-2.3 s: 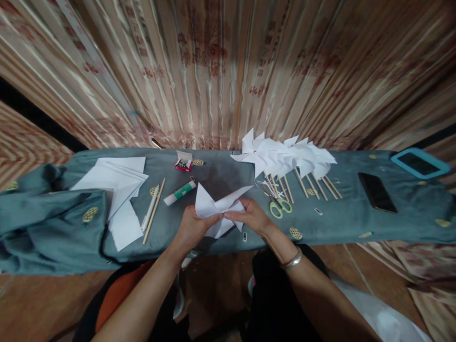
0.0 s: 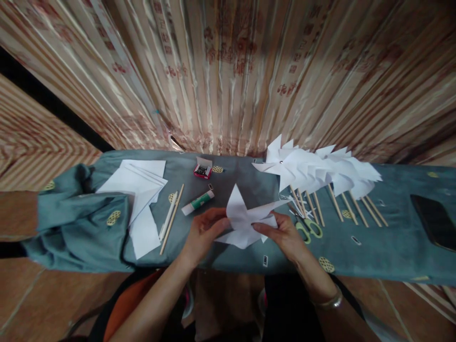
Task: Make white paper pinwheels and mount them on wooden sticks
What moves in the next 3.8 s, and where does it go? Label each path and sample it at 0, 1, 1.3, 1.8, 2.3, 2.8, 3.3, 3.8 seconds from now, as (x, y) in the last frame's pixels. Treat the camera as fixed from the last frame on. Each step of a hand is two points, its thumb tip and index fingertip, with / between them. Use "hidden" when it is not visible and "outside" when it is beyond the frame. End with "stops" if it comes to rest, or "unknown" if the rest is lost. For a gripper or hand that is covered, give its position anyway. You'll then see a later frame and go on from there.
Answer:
white paper pinwheel: (247, 220) (255, 219) (255, 220) (254, 221) (251, 225) (243, 249) (260, 250) (271, 259)
green and white glue stick: (198, 201) (172, 192) (164, 194) (170, 190) (168, 193) (167, 196) stops
wooden stick: (172, 219) (172, 219) (172, 219) (172, 219) (186, 207) (224, 225) (249, 235) (255, 239)
left hand: (230, 219)/(232, 215) (174, 198)/(172, 191) (164, 198)/(159, 192) (182, 197)/(180, 197) (193, 201)/(194, 202) (236, 219)/(231, 216) (254, 237)/(248, 235) (255, 241)/(253, 240)
right hand: (253, 226)/(252, 222) (261, 225)/(261, 222) (261, 225)/(260, 223) (260, 227)/(258, 224) (258, 232)/(255, 227) (254, 251)/(251, 250) (272, 247)/(267, 248) (281, 255)/(273, 252)

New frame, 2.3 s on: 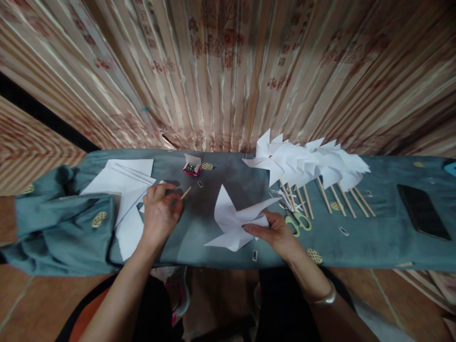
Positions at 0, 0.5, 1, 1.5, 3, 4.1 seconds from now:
white paper pinwheel: (238, 221) (229, 246) (244, 246) (253, 254) (246, 230) (238, 228)
wooden stick: (173, 206) (212, 222) (236, 231) (241, 234) hidden (209, 298)
left hand: (181, 200)/(182, 201) (223, 216)/(219, 214) (240, 233)/(235, 231) (240, 237)/(239, 236) (243, 240)/(242, 233) (237, 251)/(236, 236)
right hand: (244, 228)/(243, 223) (240, 247)/(237, 246) (257, 242)/(251, 244) (263, 250)/(256, 247) (252, 231)/(252, 232) (242, 233)/(243, 226)

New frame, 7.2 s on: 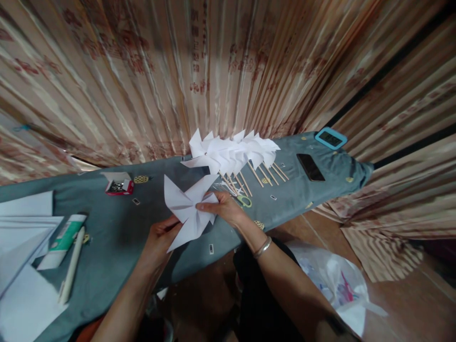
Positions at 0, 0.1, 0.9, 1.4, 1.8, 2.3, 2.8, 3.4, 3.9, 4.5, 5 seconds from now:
white paper pinwheel: (194, 205) (195, 205) (197, 212) (193, 213) (193, 214) (191, 215) (198, 252) (202, 285) (190, 264) (187, 244) (173, 248)
wooden stick: hidden hidden (171, 266) (169, 270) (169, 270) hidden hidden (188, 265) hidden hidden (157, 317)
left hand: (197, 224)/(196, 215) (198, 223)/(196, 215) (199, 221)/(199, 217) (195, 223)/(195, 219) (195, 225)/(193, 221) (191, 226)/(191, 222) (192, 252)/(197, 248) (186, 268)/(194, 262) (188, 260)/(193, 253) (189, 259)/(188, 260) (172, 298)/(177, 289)
right hand: (196, 207)/(198, 204) (198, 207)/(199, 203) (201, 215)/(200, 210) (196, 214)/(198, 210) (196, 215)/(197, 210) (193, 216)/(195, 213) (202, 247)/(204, 244) (206, 270)/(202, 267) (202, 255)/(196, 247) (192, 247)/(198, 240) (179, 246)/(183, 241)

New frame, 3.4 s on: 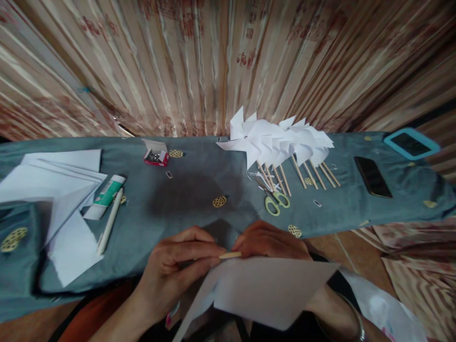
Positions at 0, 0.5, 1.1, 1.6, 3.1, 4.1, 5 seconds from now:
white paper pinwheel: (239, 287) (223, 256) (218, 231) (204, 231) (209, 232) (209, 230) (210, 228)
wooden stick: (222, 257) hidden hidden (180, 298) (204, 296) (214, 290) (219, 284)
left hand: (218, 259)/(231, 257) (220, 250)/(226, 243) (219, 247)/(216, 247) (199, 286)/(201, 274) (210, 288)/(218, 274) (218, 283)/(226, 283) (221, 274)/(230, 279)
right hand: (244, 270)/(240, 265) (237, 249)/(231, 238) (225, 236)/(229, 229) (209, 230)/(213, 226) (211, 231)/(210, 211) (214, 229)/(210, 214) (213, 229)/(211, 216)

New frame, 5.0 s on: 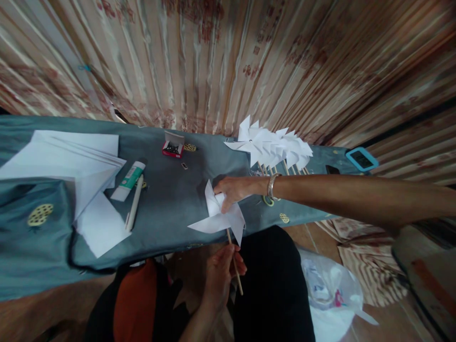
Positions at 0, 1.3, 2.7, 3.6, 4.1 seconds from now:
white paper pinwheel: (222, 212) (227, 208) (224, 140) (223, 137) (234, 141)
wooden stick: (233, 253) (231, 256) (228, 182) (224, 175) (230, 176)
left hand: (236, 244)/(240, 250) (238, 251)/(237, 254) (232, 176)/(231, 178) (228, 182)/(224, 176) (233, 183)/(230, 178)
right hand: (225, 213)/(221, 203) (224, 197)/(226, 192) (227, 203)/(226, 205) (241, 173)/(236, 174) (249, 166)/(247, 171)

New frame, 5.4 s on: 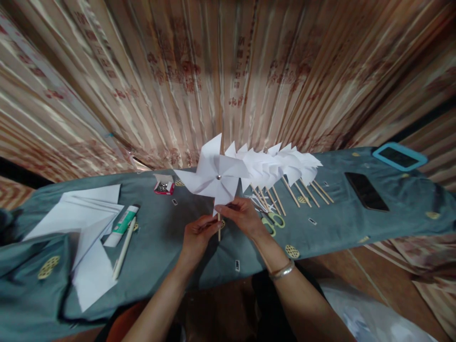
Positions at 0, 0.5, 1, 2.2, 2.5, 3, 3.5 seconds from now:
white paper pinwheel: (219, 177) (207, 174) (216, 179) (209, 174) (211, 175) (212, 175) (223, 183)
wooden stick: (219, 216) (209, 213) (212, 216) (209, 207) (211, 208) (211, 214) (214, 216)
left hand: (223, 223)/(220, 218) (213, 220)/(211, 215) (214, 223)/(213, 219) (212, 219)/(212, 214) (214, 220)/(214, 214) (214, 220)/(214, 215) (217, 228)/(216, 225)
right hand: (215, 209)/(214, 208) (252, 183)/(249, 188) (250, 184)/(250, 183) (220, 208)/(222, 213) (216, 211)/(215, 215) (222, 206)/(222, 213) (264, 176)/(255, 172)

